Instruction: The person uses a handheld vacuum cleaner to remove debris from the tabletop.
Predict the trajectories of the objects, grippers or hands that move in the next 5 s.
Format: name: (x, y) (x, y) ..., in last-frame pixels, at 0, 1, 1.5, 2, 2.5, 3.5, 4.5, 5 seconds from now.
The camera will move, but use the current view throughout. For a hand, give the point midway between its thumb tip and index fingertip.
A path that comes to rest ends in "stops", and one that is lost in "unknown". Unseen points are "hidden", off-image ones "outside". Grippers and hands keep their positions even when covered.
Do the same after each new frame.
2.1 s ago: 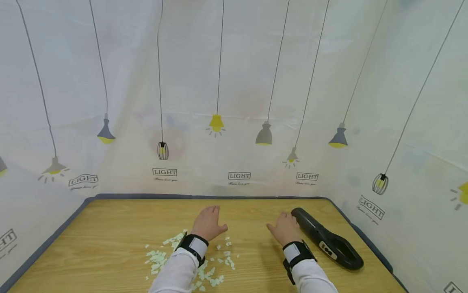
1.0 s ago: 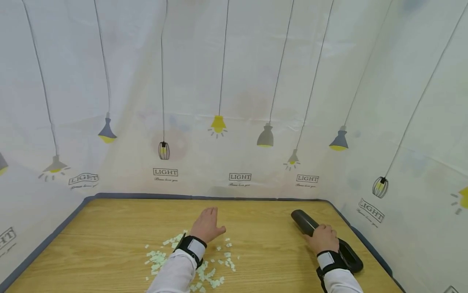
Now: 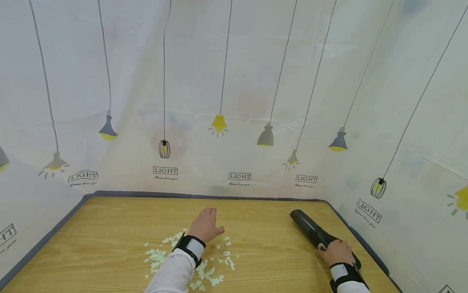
black handheld vacuum cleaner: (324, 238) (324, 239) (323, 238) (322, 237) (322, 237) (311, 232) (279, 237) (266, 239)
left hand: (220, 215) (219, 216) (217, 217) (214, 218) (212, 218) (223, 214) (249, 223) (259, 230)
right hand: (323, 243) (322, 252) (322, 251) (321, 247) (323, 247) (312, 236) (286, 237) (274, 239)

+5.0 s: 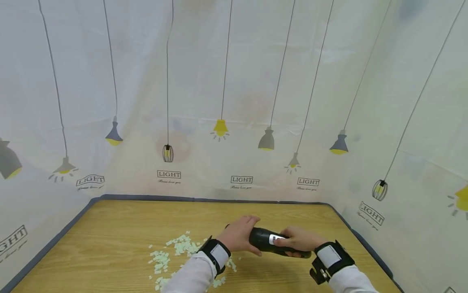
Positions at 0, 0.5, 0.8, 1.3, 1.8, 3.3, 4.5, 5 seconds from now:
black handheld vacuum cleaner: (266, 240) (265, 243) (266, 243) (271, 241) (273, 245) (274, 250) (268, 245) (265, 243)
left hand: (260, 232) (262, 241) (264, 241) (268, 239) (272, 243) (275, 248) (268, 243) (266, 241)

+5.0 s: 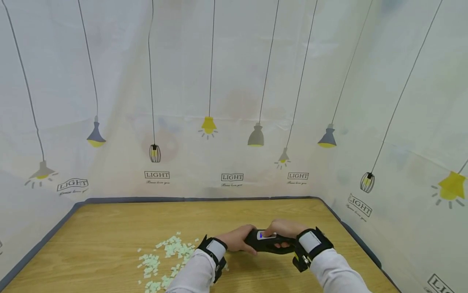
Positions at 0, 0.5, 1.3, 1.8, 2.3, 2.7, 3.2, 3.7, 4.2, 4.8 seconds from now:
right hand: (265, 234) (263, 234) (262, 232) (263, 233) (261, 232) (263, 233) (264, 234) (263, 231) (261, 230) (256, 229)

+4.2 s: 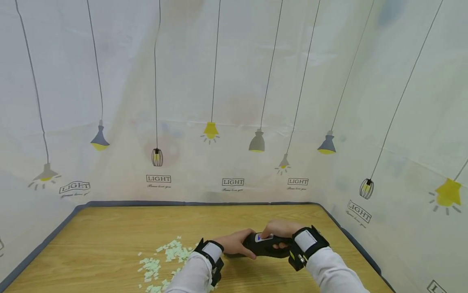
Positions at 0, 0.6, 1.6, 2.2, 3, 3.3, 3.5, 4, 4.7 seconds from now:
black handheld vacuum cleaner: (255, 245) (251, 242) (245, 244) (247, 248) (247, 252) (248, 254) (248, 255) (251, 260) (251, 266)
left hand: (257, 242) (253, 239) (247, 241) (250, 244) (250, 249) (251, 251) (252, 253) (254, 258) (253, 263)
right hand: (262, 234) (257, 233) (252, 234) (255, 235) (255, 238) (256, 240) (257, 241) (260, 247) (260, 252)

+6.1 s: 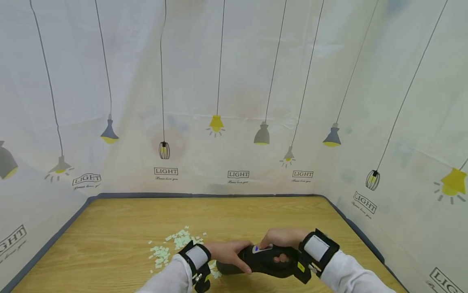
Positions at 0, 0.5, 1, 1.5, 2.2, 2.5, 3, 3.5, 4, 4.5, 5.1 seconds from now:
black handheld vacuum cleaner: (254, 259) (251, 259) (249, 257) (246, 253) (243, 249) (241, 248) (238, 248) (236, 250) (237, 252) (237, 256) (238, 259)
left hand: (254, 254) (251, 254) (251, 252) (248, 248) (245, 244) (243, 244) (240, 244) (238, 246) (239, 247) (239, 252) (239, 254)
right hand: (261, 246) (257, 248) (255, 245) (252, 243) (248, 238) (246, 237) (242, 237) (241, 238) (242, 239) (244, 243) (244, 246)

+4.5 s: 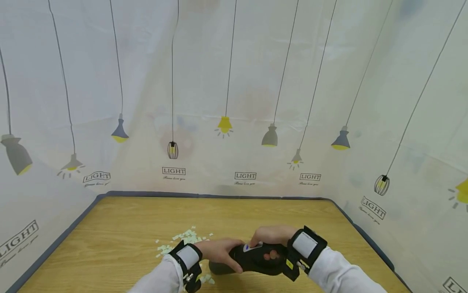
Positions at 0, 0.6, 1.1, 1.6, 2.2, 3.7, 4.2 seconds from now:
black handheld vacuum cleaner: (245, 258) (246, 261) (245, 264) (242, 266) (241, 266) (240, 252) (241, 249)
left hand: (246, 254) (247, 256) (245, 257) (241, 258) (241, 258) (241, 248) (242, 245)

